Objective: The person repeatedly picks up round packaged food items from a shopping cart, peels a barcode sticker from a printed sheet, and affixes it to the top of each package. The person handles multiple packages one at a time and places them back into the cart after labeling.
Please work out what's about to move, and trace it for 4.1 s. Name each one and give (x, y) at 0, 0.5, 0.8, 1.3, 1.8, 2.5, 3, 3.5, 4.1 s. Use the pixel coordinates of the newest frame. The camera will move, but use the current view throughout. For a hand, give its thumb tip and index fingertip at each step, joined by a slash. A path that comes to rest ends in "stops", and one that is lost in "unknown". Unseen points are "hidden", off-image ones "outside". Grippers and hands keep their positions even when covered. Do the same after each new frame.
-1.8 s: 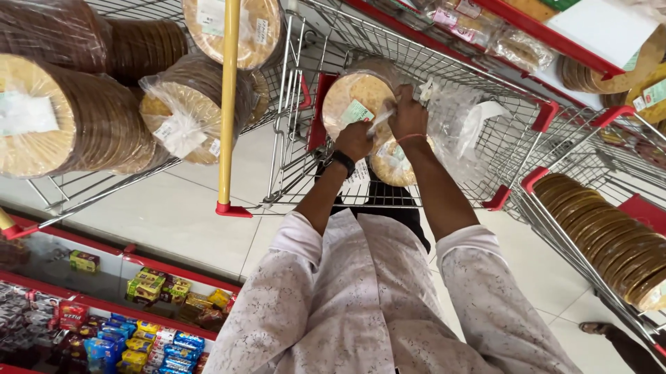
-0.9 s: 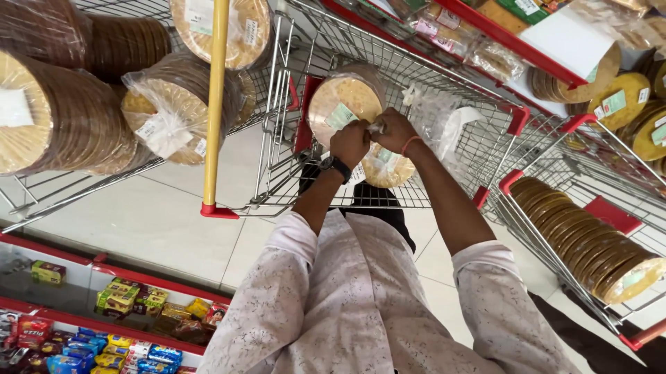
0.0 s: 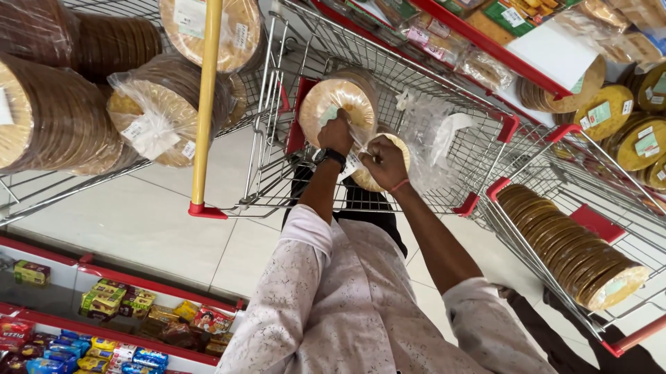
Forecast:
white barcode sticker sheet: (350, 166) (335, 166) (342, 168) (352, 164) (325, 168) (318, 169) (284, 157) (282, 166) (283, 163)
clear knotted plastic bag: (343, 110) (347, 108) (348, 109) (349, 116) (339, 109) (337, 114) (336, 114) (329, 124) (330, 118)
left hand: (341, 127)/(342, 115) (349, 125)/(349, 115) (357, 132)/(353, 125) (345, 121)/(342, 123) (334, 119)/(329, 122) (328, 125)/(329, 120) (329, 140)/(333, 135) (317, 145)/(316, 143) (311, 159)/(306, 155)
right hand: (361, 159)/(372, 163) (379, 143)/(382, 128) (363, 135)/(366, 131) (374, 161)/(380, 162) (346, 138)/(351, 121) (362, 149)/(364, 130) (351, 143)/(348, 135) (431, 113)/(427, 108) (355, 142)/(380, 121)

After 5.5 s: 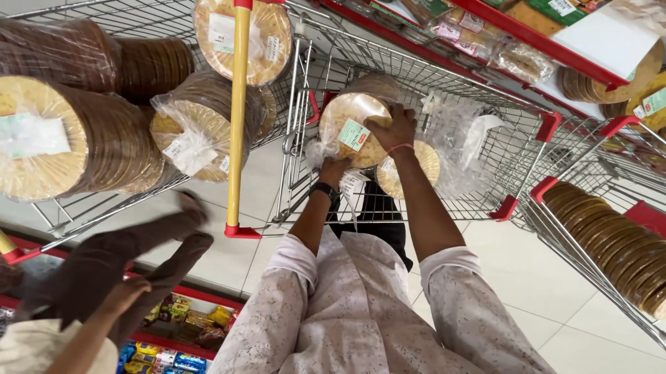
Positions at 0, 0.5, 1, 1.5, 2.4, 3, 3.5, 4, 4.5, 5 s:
round flatbread package with green label: (356, 129) (354, 131) (409, 153) (423, 184) (418, 169) stops
white barcode sticker sheet: (352, 188) (351, 189) (350, 212) (361, 218) (463, 237) (452, 260) (434, 278) (398, 262) (374, 221) (385, 200)
clear knotted plastic bag: (343, 130) (342, 132) (354, 106) stops
small white barcode sticker: hidden hidden hidden hidden hidden hidden (465, 240) (429, 212) (410, 164) (406, 165)
left hand: (352, 157)/(350, 156) (351, 158)/(344, 157) (360, 179)/(342, 162) (355, 184)/(356, 181) (457, 245)/(447, 216) (446, 254)/(448, 234) (428, 257)/(426, 227) (408, 236)/(421, 213) (381, 183)/(384, 180) (391, 163)/(379, 164)
right hand: (364, 125)/(391, 106) (362, 132)/(384, 114) (429, 159)/(450, 137) (424, 168)/(421, 147) (476, 235)/(495, 223) (457, 262)/(465, 256) (450, 231)/(450, 228) (434, 219)/(437, 206) (415, 164)/(421, 159) (402, 156)/(413, 153)

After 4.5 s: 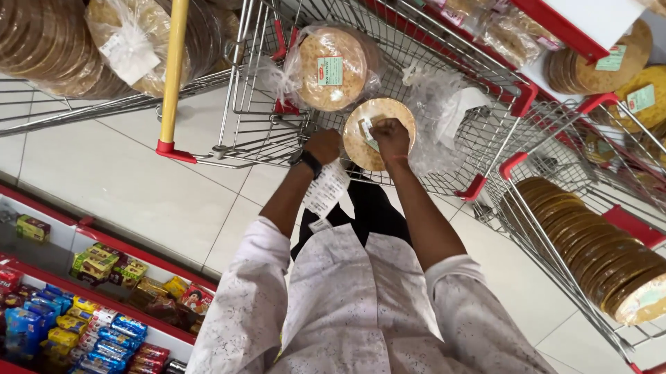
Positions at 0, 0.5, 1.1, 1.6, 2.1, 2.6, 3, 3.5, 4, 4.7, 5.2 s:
round flatbread package with green label: (379, 133) (379, 133) (376, 137) (381, 138) (443, 170) (509, 203) (592, 215) (551, 165) (534, 157) (546, 167) (546, 167)
white barcode sticker sheet: (326, 189) (343, 171) (344, 172) (336, 183) (360, 208) (420, 213) (515, 215) (506, 185) (498, 182) (534, 207) (360, 193)
small white barcode sticker: (366, 128) (364, 130) (361, 133) (363, 130) (419, 154) (494, 179) (585, 195) (541, 152) (525, 147) (540, 158) (540, 158)
left hand: (337, 149)/(341, 147) (353, 132)/(342, 132) (358, 129)/(341, 132) (351, 141)/(341, 138) (397, 167)/(391, 156) (472, 184)/(475, 161) (572, 193)/(574, 183) (534, 160)/(534, 148) (517, 161)/(518, 143) (549, 185)/(559, 169) (363, 196)/(361, 176)
right hand: (372, 128)/(379, 124) (360, 120)/(372, 118) (376, 142)/(394, 132) (398, 151)/(418, 142) (467, 181)/(478, 168) (525, 224)/(523, 211) (590, 235)/(584, 228) (559, 175)/(563, 170) (532, 165)/(546, 163) (546, 201)/(548, 189) (373, 176)/(388, 165)

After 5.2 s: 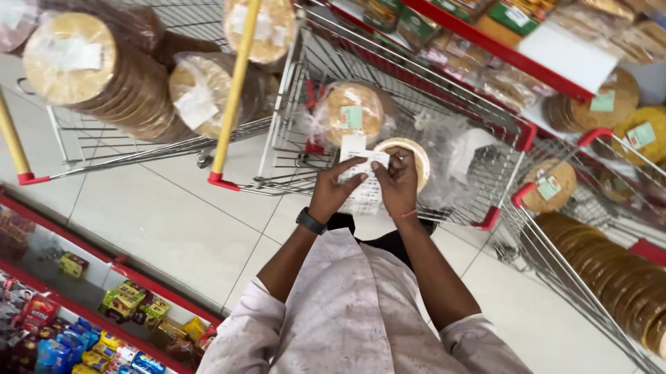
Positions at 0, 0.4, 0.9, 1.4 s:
white barcode sticker sheet: (363, 177) (319, 183) (354, 169) (345, 175)
left hand: (365, 177)/(364, 160) (316, 168)/(316, 157) (354, 165)/(353, 147) (348, 166)/(349, 150)
right hand: (376, 163)/(389, 153) (362, 138)/(361, 131) (365, 162)/(376, 158) (351, 167)/(353, 156)

